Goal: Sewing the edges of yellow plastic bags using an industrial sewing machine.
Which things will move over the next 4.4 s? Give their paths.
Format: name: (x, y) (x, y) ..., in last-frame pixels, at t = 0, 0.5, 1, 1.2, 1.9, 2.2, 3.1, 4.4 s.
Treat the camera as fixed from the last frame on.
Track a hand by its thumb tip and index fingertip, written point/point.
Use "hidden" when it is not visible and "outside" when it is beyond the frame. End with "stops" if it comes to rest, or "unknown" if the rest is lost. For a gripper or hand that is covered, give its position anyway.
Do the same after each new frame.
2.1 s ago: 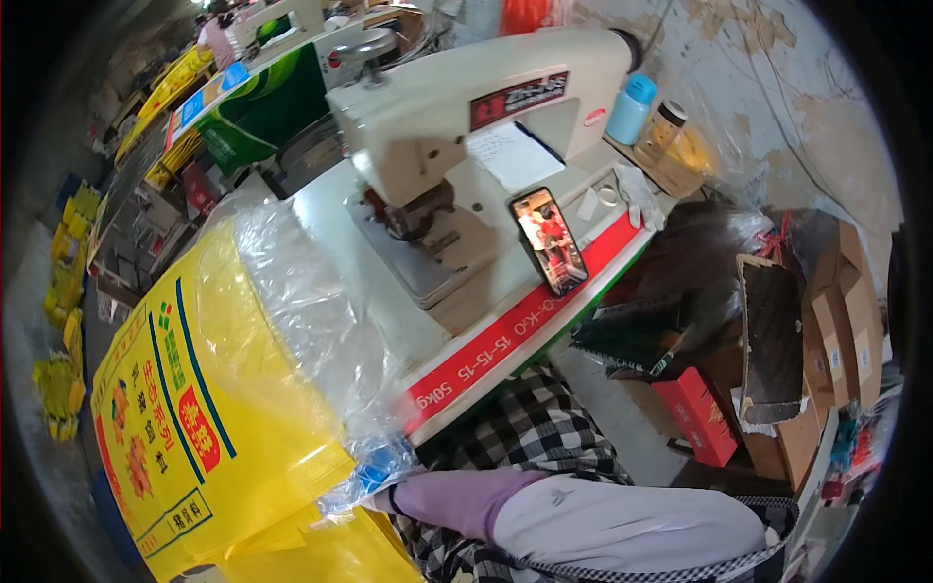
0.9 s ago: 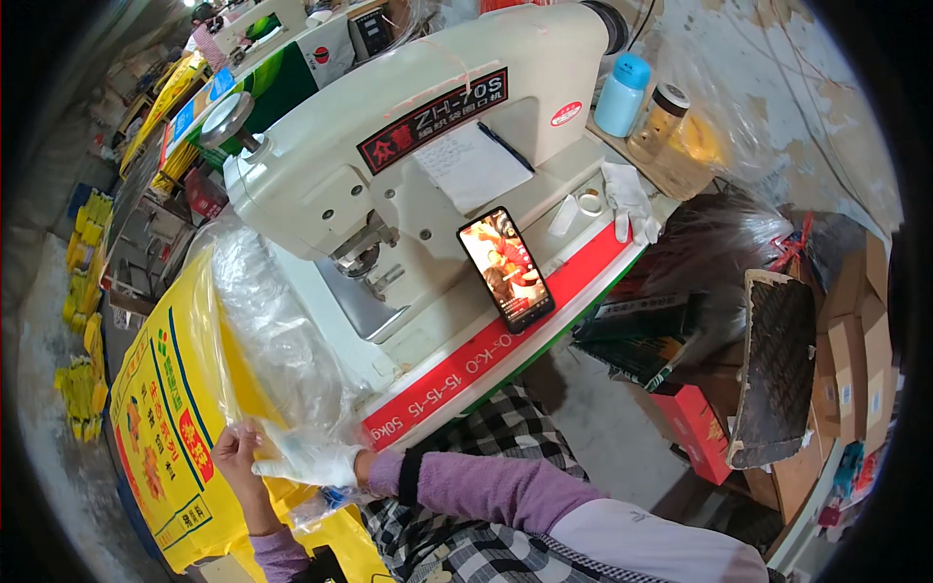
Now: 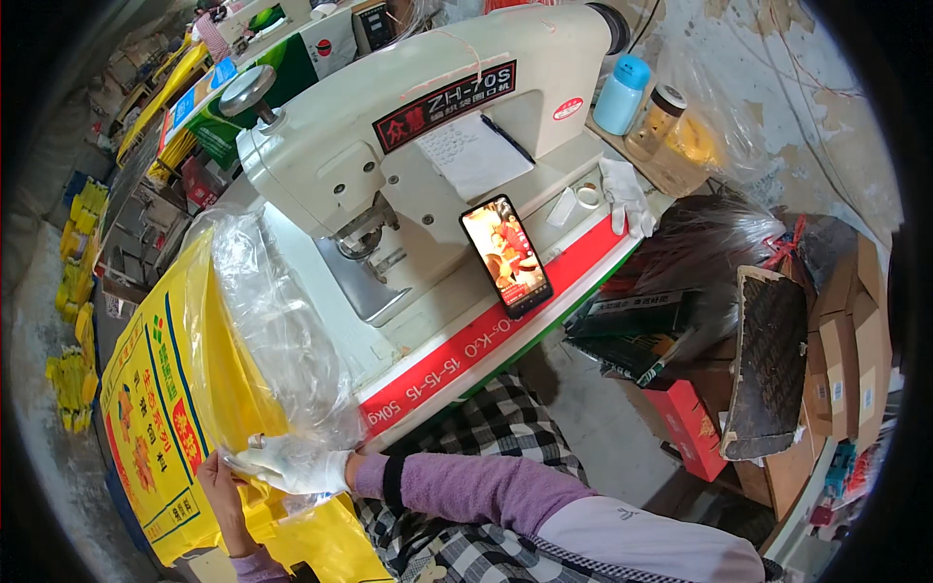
yellow woven bag with clear liner: (178, 415) (195, 443) (201, 466) (203, 461) (208, 482) (224, 509) (309, 393) (260, 381)
left hand: (217, 445)/(233, 458) outside outside outside outside (137, 377)/(137, 370) (309, 254)/(326, 245) (361, 540)/(343, 537)
right hand: (264, 478)/(251, 466) (290, 501)/(294, 491) (280, 342)/(273, 292) (286, 383)/(270, 390) (252, 437)/(220, 447) (335, 507)/(314, 488) (554, 450)/(538, 427) (359, 391)/(352, 363)

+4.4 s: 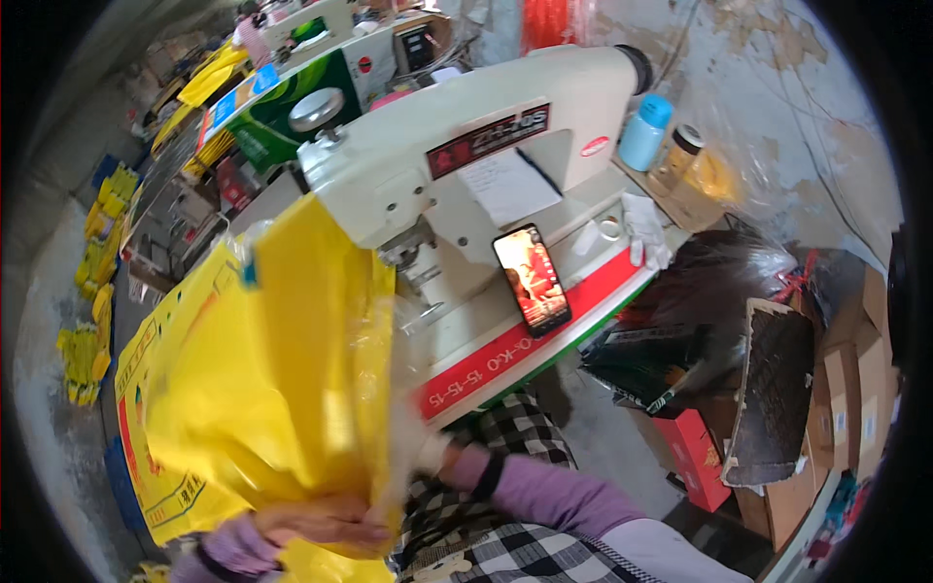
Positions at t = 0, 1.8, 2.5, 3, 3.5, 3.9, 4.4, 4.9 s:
yellow woven bag with clear liner: (284, 379) (289, 363) (307, 401) (292, 357) (294, 388) (286, 327) (300, 358) (282, 397)
left hand: (364, 535)/(347, 533) (415, 467)/(425, 463) (452, 524)/(462, 514) (443, 479)/(419, 453) (465, 500)/(459, 497) (363, 447)/(353, 444) (405, 489)/(348, 479) (438, 503)/(427, 462)
right hand: (376, 397)/(372, 371) (431, 449)/(417, 433) (485, 494)/(470, 461) (478, 484)/(467, 430) (404, 332)/(404, 295) (414, 408)/(407, 369) (427, 453)/(414, 425) (433, 421)/(405, 432)

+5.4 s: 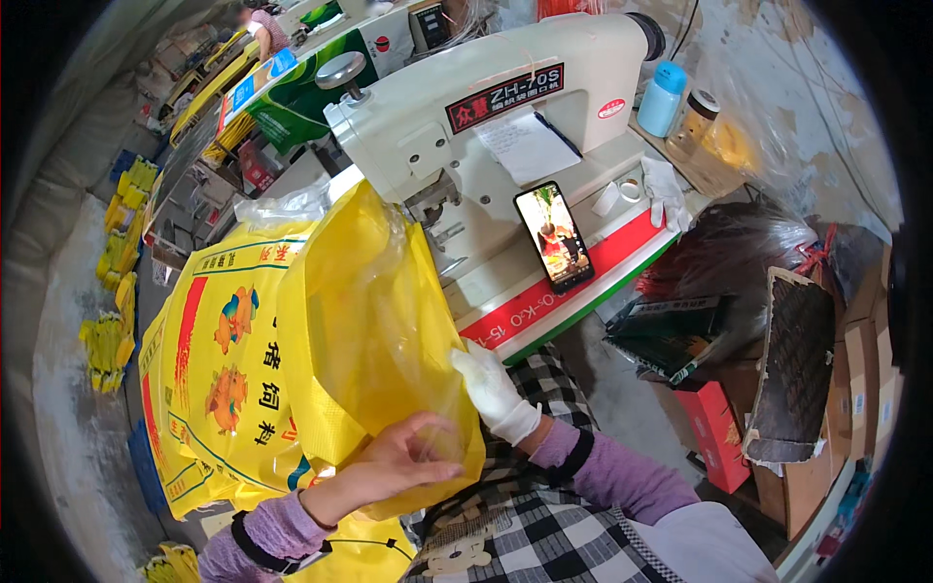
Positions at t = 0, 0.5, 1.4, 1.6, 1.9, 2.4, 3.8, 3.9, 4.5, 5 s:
yellow woven bag with clear liner: (313, 357) (320, 359) (335, 371) (320, 356) (338, 286) (319, 262) (244, 394) (243, 396) (279, 365) (272, 376)
left hand: (449, 457)/(449, 446) (473, 456)/(472, 448) (490, 507)/(489, 499) (490, 472)/(468, 457) (323, 353)/(289, 352) (152, 223)/(143, 181) (368, 335)/(346, 282) (361, 332)/(337, 280) (368, 306)/(365, 307) (410, 282)/(409, 271)
right hand: (452, 357)/(437, 352) (490, 453)/(477, 450) (440, 341)/(449, 320) (456, 400)/(462, 349) (453, 325)/(445, 275) (452, 314)/(445, 269) (476, 462)/(476, 446) (475, 453)/(478, 437) (414, 293)/(421, 276) (474, 383)/(447, 368)

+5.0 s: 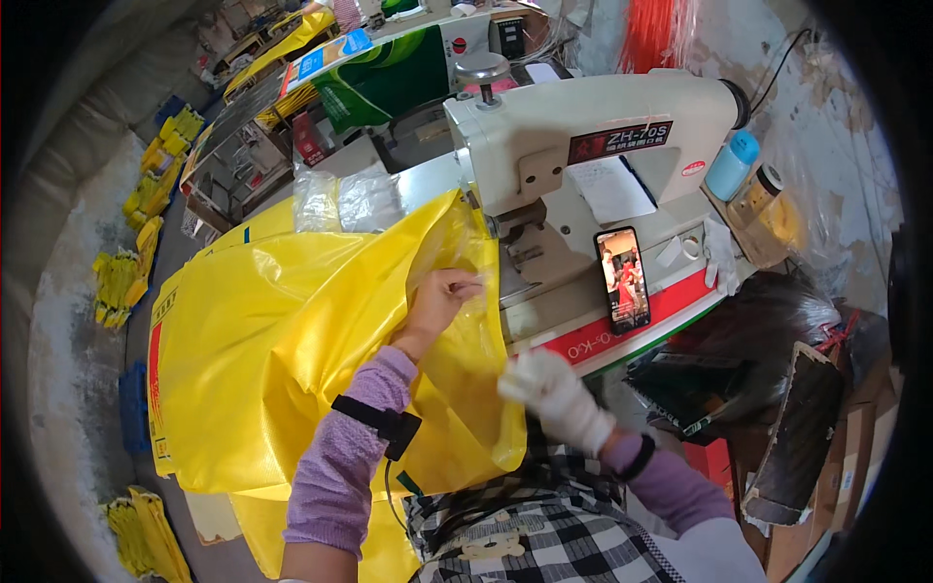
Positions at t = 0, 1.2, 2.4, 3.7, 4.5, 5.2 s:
yellow woven bag with clear liner: (313, 357) (330, 373) (314, 352) (326, 535) (337, 495) (338, 530)
left hand: (478, 292)/(479, 282) (491, 267)/(479, 250) (245, 494)/(264, 477) outside (402, 495)/(403, 497) outside
right hand: (527, 405)/(507, 386) (529, 510)/(525, 496) (394, 466)/(391, 464) (429, 435)/(430, 425) (423, 409)/(437, 408) (394, 428)/(391, 424)

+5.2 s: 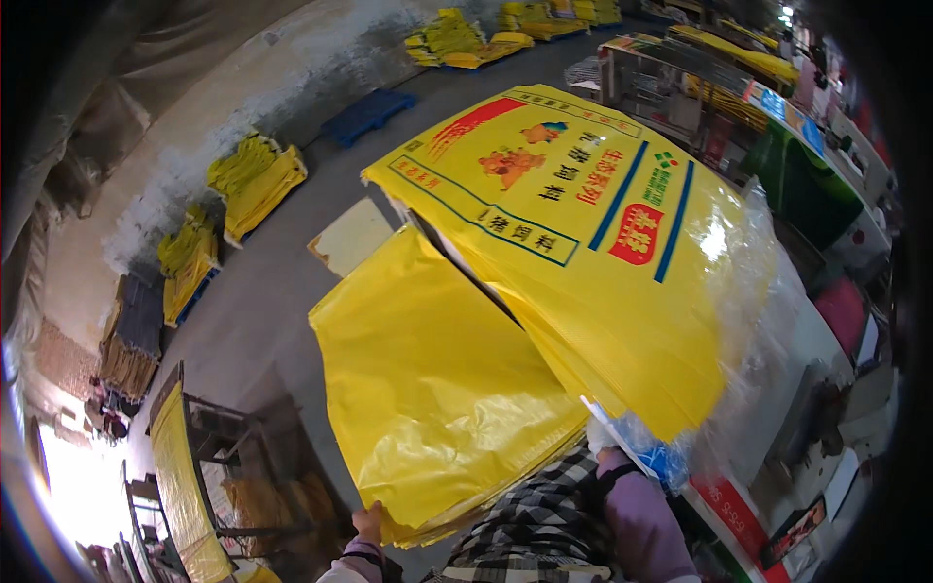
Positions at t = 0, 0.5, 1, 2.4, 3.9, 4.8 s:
yellow woven bag with clear liner: (437, 394) (536, 445) stops
yellow woven bag with clear liner: (583, 219) (575, 214) (612, 217) (591, 241) (602, 230) (596, 229)
left hand: (379, 502)/(376, 506) (614, 359)/(632, 328) (663, 391)/(682, 391) (676, 414)/(671, 420) (635, 386)/(632, 369) (656, 378)/(642, 389)
right hand: (591, 407)/(590, 401) (587, 451)/(587, 445) (713, 464)/(711, 453) (729, 449)/(739, 441) (649, 430)/(653, 424) (651, 454)/(655, 431)

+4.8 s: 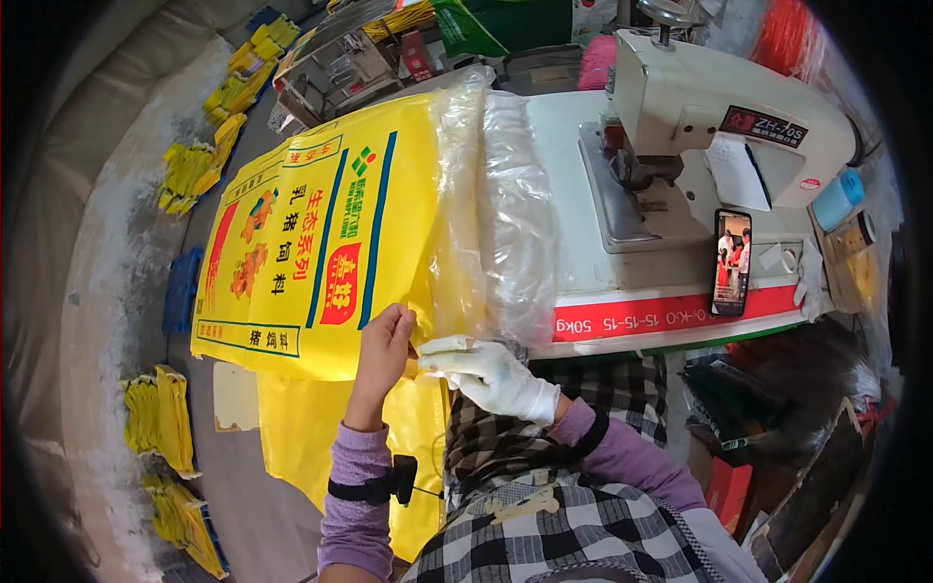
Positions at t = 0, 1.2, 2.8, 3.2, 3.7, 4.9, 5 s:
yellow woven bag with clear liner: (328, 240) (348, 244) (317, 324) (313, 332) (418, 236) (513, 186) (502, 185)
left hand: (413, 312)/(412, 329) (413, 326)/(407, 340) (294, 487)/(286, 492) (264, 435)/(264, 421) (412, 118)/(418, 111) (608, 245)/(620, 228) (595, 373)/(633, 336)
right hand: (455, 371)/(429, 357) (438, 390)/(436, 378) (490, 229)/(492, 226) (439, 282)/(407, 265) (593, 349)/(594, 315) (613, 417)/(619, 380) (611, 420)/(617, 382)

